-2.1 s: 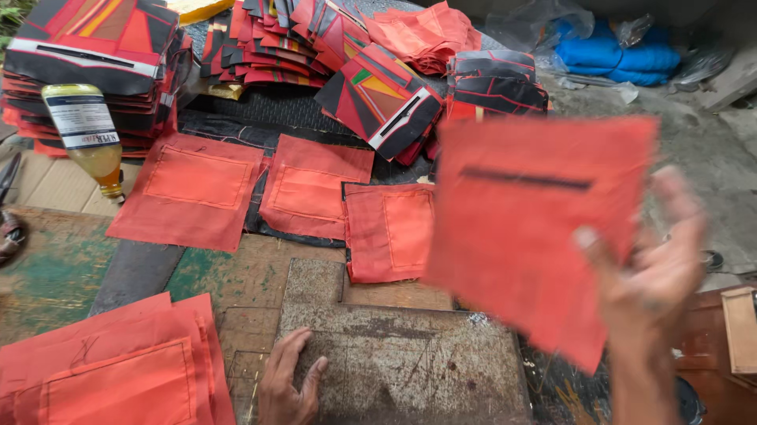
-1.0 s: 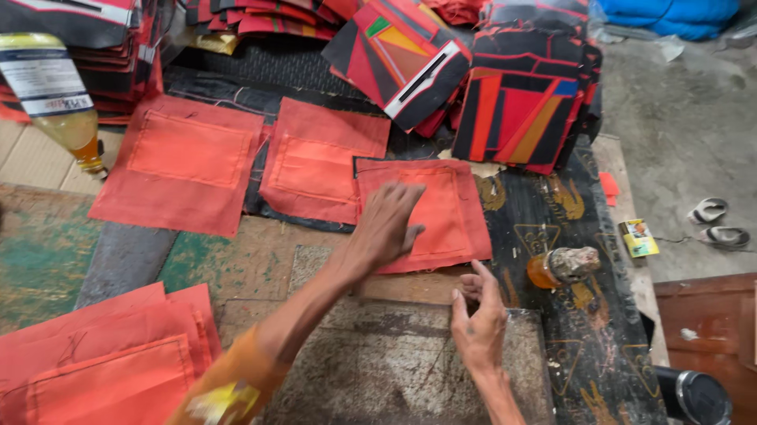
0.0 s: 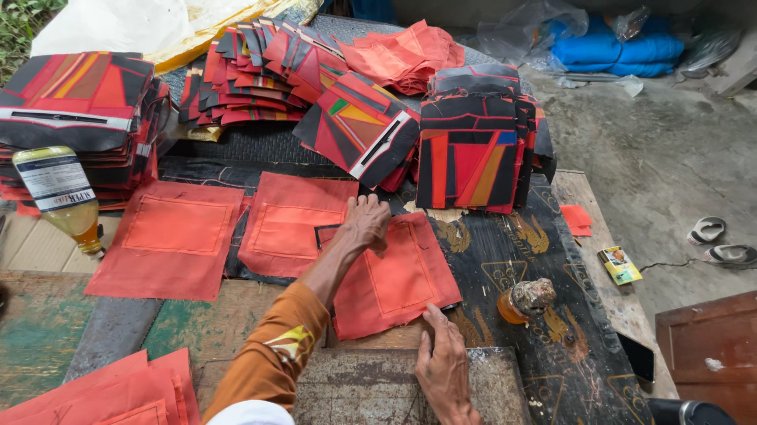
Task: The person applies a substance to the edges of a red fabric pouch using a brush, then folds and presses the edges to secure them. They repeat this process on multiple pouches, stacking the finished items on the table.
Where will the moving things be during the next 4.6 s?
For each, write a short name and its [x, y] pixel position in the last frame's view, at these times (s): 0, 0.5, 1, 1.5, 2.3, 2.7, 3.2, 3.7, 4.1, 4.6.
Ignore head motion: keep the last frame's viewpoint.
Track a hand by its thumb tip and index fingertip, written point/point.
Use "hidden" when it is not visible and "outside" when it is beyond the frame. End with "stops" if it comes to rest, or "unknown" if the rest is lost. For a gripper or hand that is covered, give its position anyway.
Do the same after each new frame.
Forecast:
red fabric pouch panel with black zipper: [390, 274] [362, 292] [363, 423] [361, 419] outside outside outside outside outside outside
black and red patchwork panel: hidden hidden hidden hidden [363, 419] outside outside [335, 395] stops
left hand: [382, 249]/[384, 213] [339, 285]/[343, 247] [308, 424]/[299, 367] [333, 376]/[297, 335] outside outside outside outside outside outside/[289, 422]
right hand: [427, 334]/[432, 307] [474, 336]/[459, 317] [442, 363]/[444, 335] [442, 357]/[442, 329] [432, 362]/[447, 326] outside/[440, 375] outside/[440, 370] outside/[470, 395] outside outside/[428, 422]

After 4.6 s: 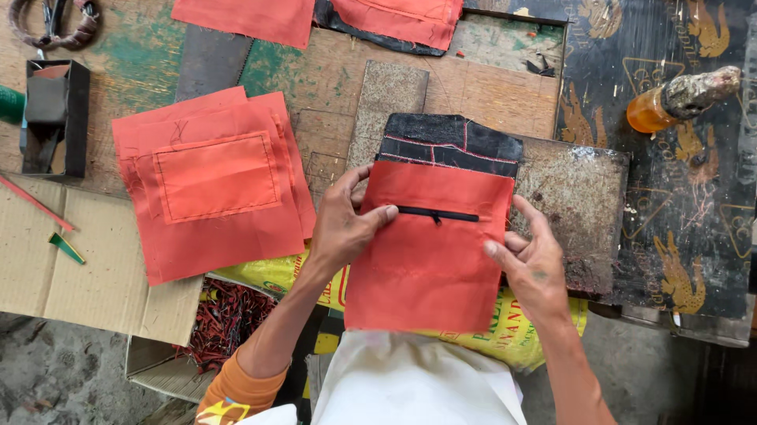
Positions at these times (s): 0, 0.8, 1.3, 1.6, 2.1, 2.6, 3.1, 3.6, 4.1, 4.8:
red fabric pouch panel with black zipper: [431, 248] [439, 251] [420, 349] [434, 281] [436, 233] [436, 232] [442, 204] [444, 196] [445, 195] [139, 289]
black and red patchwork panel: [452, 144] [452, 144] [452, 144] [452, 144] [452, 144] [452, 144] [452, 144] hidden hidden [450, 173]
left hand: [398, 211]/[386, 167] [389, 225]/[378, 187] [369, 325]/[377, 288] [374, 249]/[367, 215] [383, 183]/[370, 153] [383, 181]/[369, 148] [388, 149]/[374, 116] [388, 143]/[374, 114] [391, 141]/[381, 113] [57, 343]/[51, 301]
right hand: [488, 246]/[512, 200] [499, 258]/[527, 212] [480, 359]/[495, 298] [498, 285]/[517, 242] [496, 212]/[525, 175] [497, 209]/[525, 173] [504, 179]/[536, 143] [506, 172]/[537, 137] [510, 175]/[539, 138] [447, 239]/[461, 194]

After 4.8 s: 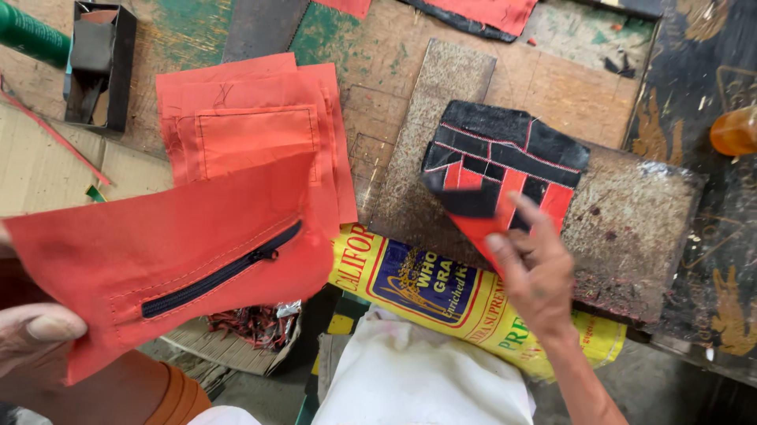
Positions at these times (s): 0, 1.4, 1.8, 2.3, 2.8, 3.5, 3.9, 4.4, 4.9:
red fabric pouch panel with black zipper: [177, 266] [486, 229] [488, 202] stops
black and red patchwork panel: [503, 177] [513, 132] hidden hidden hidden hidden hidden hidden hidden
left hand: [96, 315]/[92, 269] [430, 167]/[424, 134] [438, 135]/[424, 94] [440, 135]/[426, 91] [439, 137]/[428, 93] [443, 141]/[429, 94] [440, 139]/[432, 97] [437, 142]/[431, 99] [438, 142]/[430, 106]
right hand: [488, 245]/[509, 200] [553, 214]/[594, 176] [560, 184]/[606, 148] [561, 183]/[604, 145] [562, 185]/[598, 147] [559, 183]/[599, 143] [560, 183]/[598, 146] [559, 182]/[592, 147] [561, 183]/[592, 149]

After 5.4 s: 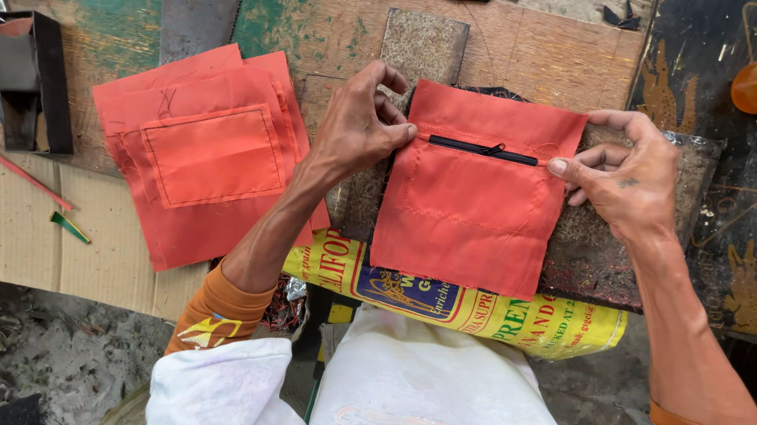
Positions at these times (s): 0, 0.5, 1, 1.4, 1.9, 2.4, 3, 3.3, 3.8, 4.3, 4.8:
red fabric pouch panel with black zipper: [475, 189] [473, 191] [471, 191] [473, 190] [474, 189] [473, 190] [474, 194] [483, 193] [472, 189] [470, 215] [470, 220]
left hand: [411, 128]/[400, 92] [411, 128]/[397, 97] [410, 129]/[393, 103] [410, 130]/[393, 104] [409, 129]/[392, 106] [411, 133]/[390, 101] [385, 129]/[386, 97] [446, 191]/[439, 137] [433, 182]/[428, 135] [434, 197]/[432, 166] [440, 133]/[425, 124]
right hand: [555, 160]/[590, 121] [554, 161]/[593, 116] [554, 160]/[590, 124] [555, 159]/[591, 124] [555, 160]/[591, 128] [550, 164]/[594, 127] [597, 164]/[629, 140] [554, 217]/[555, 155] [499, 207]/[503, 155] [481, 219]/[479, 168] [470, 213]/[471, 163]

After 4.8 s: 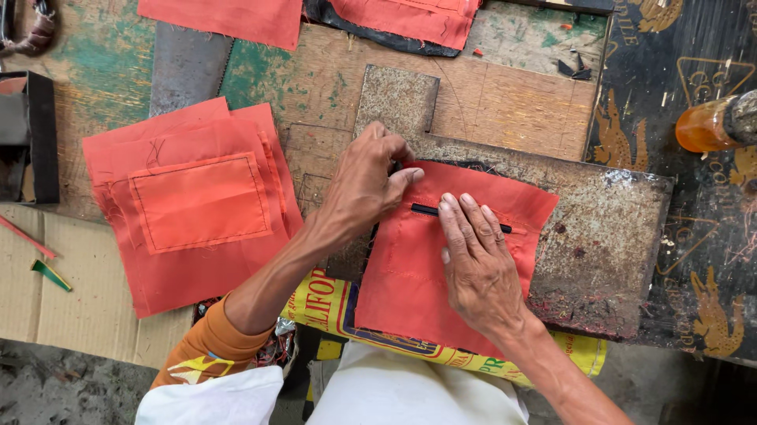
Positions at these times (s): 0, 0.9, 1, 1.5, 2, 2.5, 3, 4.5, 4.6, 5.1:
left hand: [418, 176]/[404, 167] [413, 163]/[403, 158] [412, 163]/[402, 157] [410, 161]/[401, 157] [409, 161]/[393, 157] [407, 159]/[392, 154] [370, 103]/[377, 84] [504, 276]/[493, 204] [509, 277]/[495, 202] [519, 266]/[510, 192]
right hand: [449, 250]/[447, 204] [427, 234]/[429, 180] [424, 232]/[429, 177] [434, 198]/[446, 151] [417, 179]/[444, 129] [427, 172]/[442, 126] [444, 165]/[448, 121] [531, 197]/[577, 147] stops

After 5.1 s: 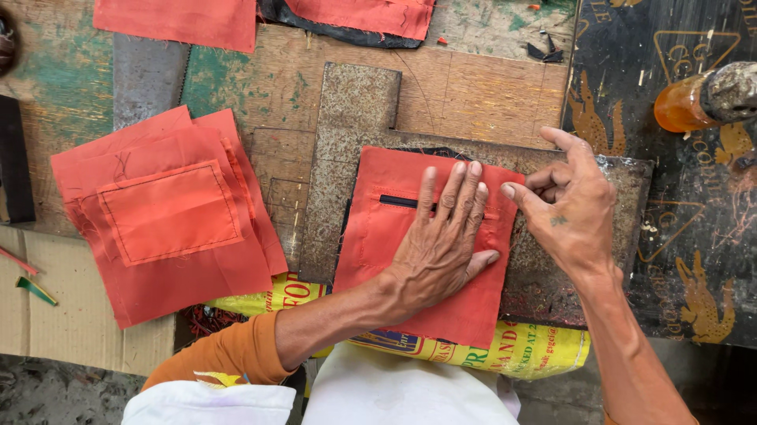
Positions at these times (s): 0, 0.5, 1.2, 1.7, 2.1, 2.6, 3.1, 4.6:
red fabric pouch panel with black zipper: [425, 244] [427, 246] [425, 247] [428, 247] [429, 249] [432, 251] [419, 261] [419, 261]
left hand: [495, 258]/[481, 183] [496, 258]/[495, 192] [514, 269]/[504, 193] [515, 277]/[505, 192] [519, 280]/[511, 192] [526, 277]/[523, 193] [549, 325]/[536, 255] [332, 186]/[349, 183]
right hand: [507, 188]/[545, 131] [505, 188]/[540, 132] [510, 181]/[540, 128] [510, 177]/[541, 143] [517, 174]/[536, 152] [531, 172]/[550, 144] [550, 159]/[567, 130] [533, 278]/[562, 230]

